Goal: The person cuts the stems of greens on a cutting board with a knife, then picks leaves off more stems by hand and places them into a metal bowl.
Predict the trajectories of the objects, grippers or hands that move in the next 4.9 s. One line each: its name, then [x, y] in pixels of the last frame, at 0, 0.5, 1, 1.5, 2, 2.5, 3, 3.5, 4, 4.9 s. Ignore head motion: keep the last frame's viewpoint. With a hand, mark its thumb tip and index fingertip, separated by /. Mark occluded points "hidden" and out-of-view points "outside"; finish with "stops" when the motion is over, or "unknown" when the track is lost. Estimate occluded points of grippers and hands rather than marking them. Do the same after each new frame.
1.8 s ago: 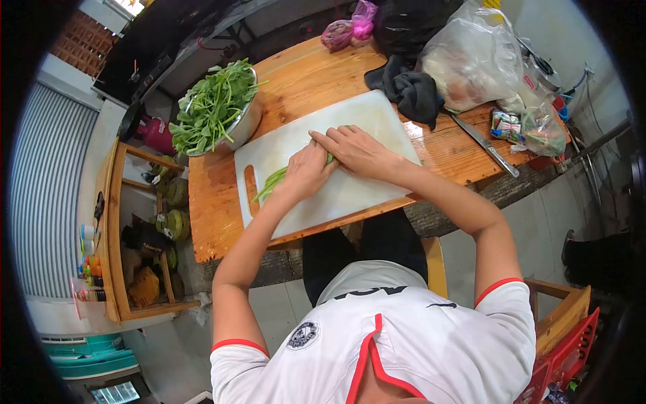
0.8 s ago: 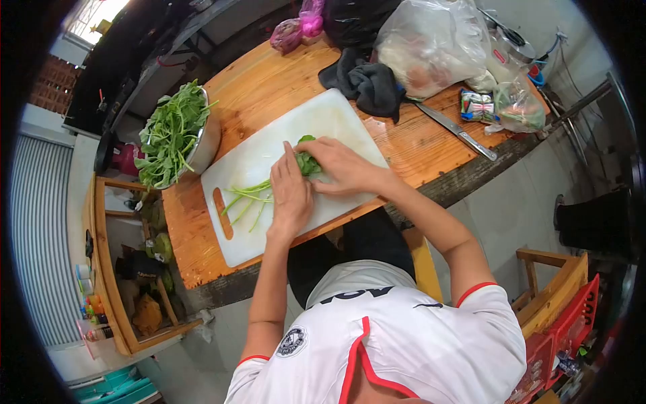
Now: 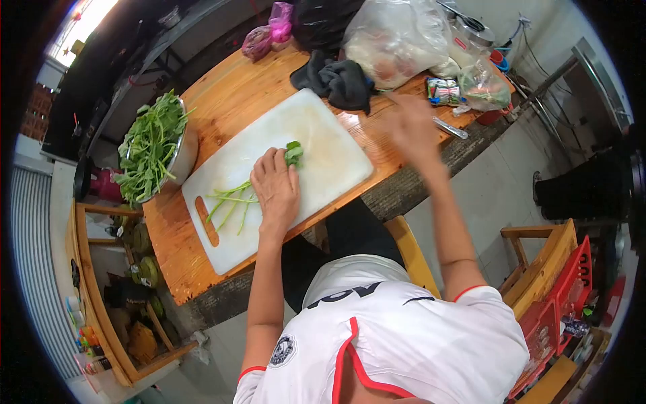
steel kitchen knife: [436, 120] [376, 143] [298, 165] [313, 165] [307, 169] [387, 137] [419, 175] [427, 147] [382, 163] [305, 162]
right hand: [389, 116]/[392, 95] [396, 163]/[388, 136] [315, 191]/[307, 170] [333, 192]/[321, 165] [325, 192]/[313, 168] [396, 147]/[395, 140] [423, 183]/[428, 184] [433, 171]/[436, 156] [386, 185]/[387, 156] [331, 192]/[316, 162]

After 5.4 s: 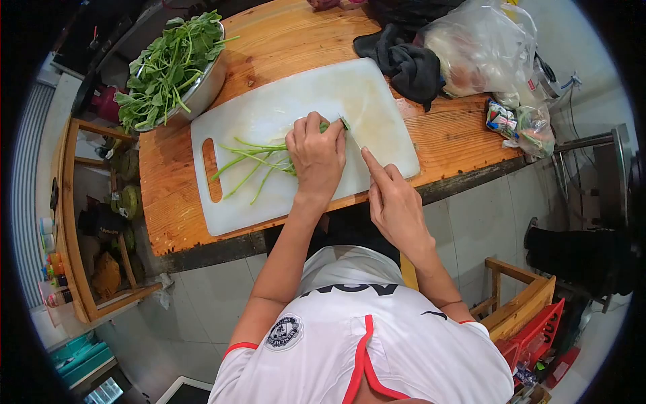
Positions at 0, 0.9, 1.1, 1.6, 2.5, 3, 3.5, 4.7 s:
steel kitchen knife: [361, 149] [362, 149] [353, 136] [358, 148] [345, 146] [357, 156] [349, 133] [357, 154]
left hand: [340, 135]/[341, 126] [339, 131]/[340, 123] [339, 133]/[338, 126] [338, 133]/[335, 128] [329, 141]/[330, 131] [332, 153]/[330, 131] [331, 154]/[329, 135] [322, 150]/[324, 133]
right hand: [371, 187]/[366, 151] [374, 185]/[370, 146] [365, 174]/[359, 136] [373, 185]/[368, 149] [360, 190]/[353, 148] [371, 193]/[367, 154] [367, 167]/[356, 134] [372, 194]/[366, 157]

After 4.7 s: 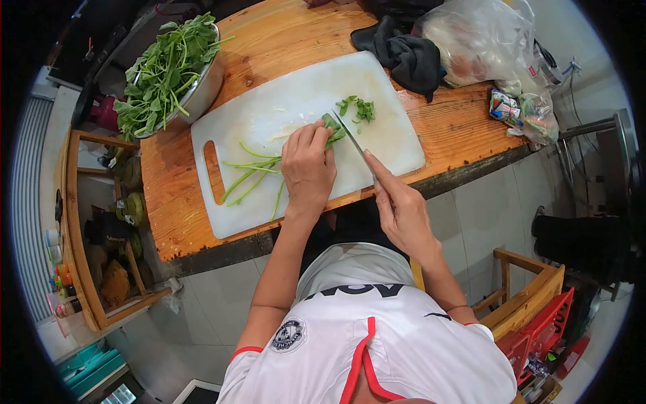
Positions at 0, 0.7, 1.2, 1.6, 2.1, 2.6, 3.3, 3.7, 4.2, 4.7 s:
steel kitchen knife: [360, 148] [350, 144] [370, 146] [353, 117] [356, 109] [347, 113] [346, 146] [343, 143] [346, 142] [349, 147]
right hand: [378, 189]/[370, 151] [371, 183]/[358, 146] [372, 174]/[372, 141] [349, 152]/[355, 143] [355, 147]/[355, 133] [351, 153]/[349, 139] [369, 183]/[353, 148] [372, 181]/[352, 147] [372, 175]/[354, 142] [373, 174]/[359, 152]

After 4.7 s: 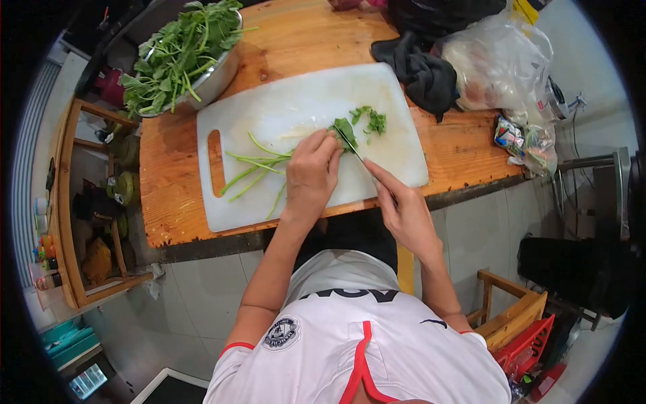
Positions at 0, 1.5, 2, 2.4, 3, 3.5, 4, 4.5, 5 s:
steel kitchen knife: [359, 157] [345, 154] [343, 154] [337, 144] [353, 142] [365, 142] [369, 141] [370, 160] [366, 179]
left hand: [337, 151]/[336, 142] [329, 156]/[325, 148] [327, 152]/[323, 145] [328, 155]/[326, 146] [328, 158]/[325, 150] [328, 157]/[326, 148] [329, 157]/[325, 147] [331, 166]/[325, 152] [331, 164]/[326, 155]
right hand: [379, 186]/[368, 163] [364, 192]/[354, 156] [362, 190]/[352, 156] [358, 176]/[347, 146] [380, 160]/[362, 138] [394, 159]/[374, 140] [400, 158]/[381, 142] [398, 187]/[385, 158] [381, 223]/[380, 184]

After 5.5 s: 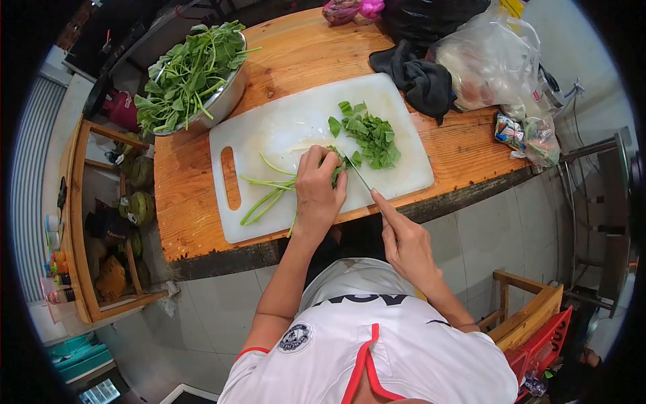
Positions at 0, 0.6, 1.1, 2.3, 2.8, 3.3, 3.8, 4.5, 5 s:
steel kitchen knife: [368, 187] [358, 175] [347, 155] [383, 141] [346, 173] [347, 173] [341, 168] [343, 161] [383, 219]
bunch of leafy green stems: [297, 182] [293, 183] [291, 182] [284, 186] stops
left hand: [341, 173]/[337, 164] [334, 172]/[331, 159] [333, 169]/[326, 161] [332, 176]/[328, 168] [331, 174]/[327, 170] [334, 173]/[328, 170] [332, 173]/[328, 168] [329, 173]/[322, 164] [329, 175]/[320, 169]
right hand: [385, 226]/[376, 191] [379, 210]/[370, 177] [358, 183]/[361, 152] [392, 172]/[391, 147] [372, 208]/[355, 174] [371, 209]/[357, 174] [369, 207]/[348, 170] [369, 190]/[353, 160] [406, 234]/[386, 214]

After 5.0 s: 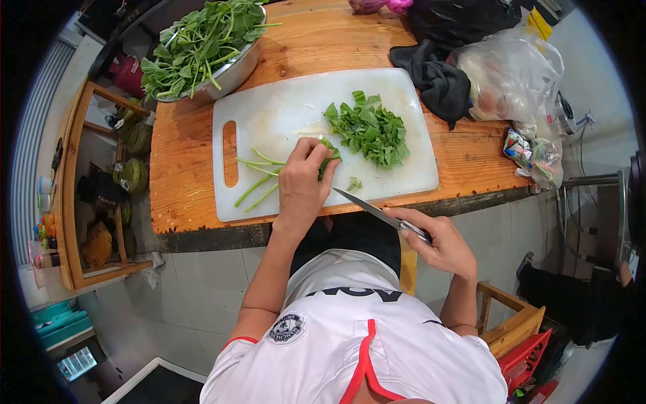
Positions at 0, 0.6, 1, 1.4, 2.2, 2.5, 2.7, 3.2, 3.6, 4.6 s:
steel kitchen knife: [384, 216] [355, 146] [322, 134] [323, 130] [321, 135] [323, 133] [327, 130] [338, 128] [331, 140] [337, 182]
left hand: [335, 163]/[326, 156] [334, 161]/[315, 136] [334, 161]/[305, 126] [336, 169]/[315, 141] [322, 193]/[325, 154] [312, 177]/[328, 152] [310, 172]/[324, 151] [313, 169]/[312, 157] [316, 168]/[320, 158] [318, 167]/[319, 156]
right hand: [406, 235]/[388, 212] [346, 192]/[362, 158] [323, 170]/[335, 150] [333, 161]/[336, 147] [327, 175]/[337, 153] [330, 167]/[338, 146] [330, 168]/[339, 146] [340, 159]/[349, 141] [338, 174]/[346, 157] [360, 223]/[344, 189]

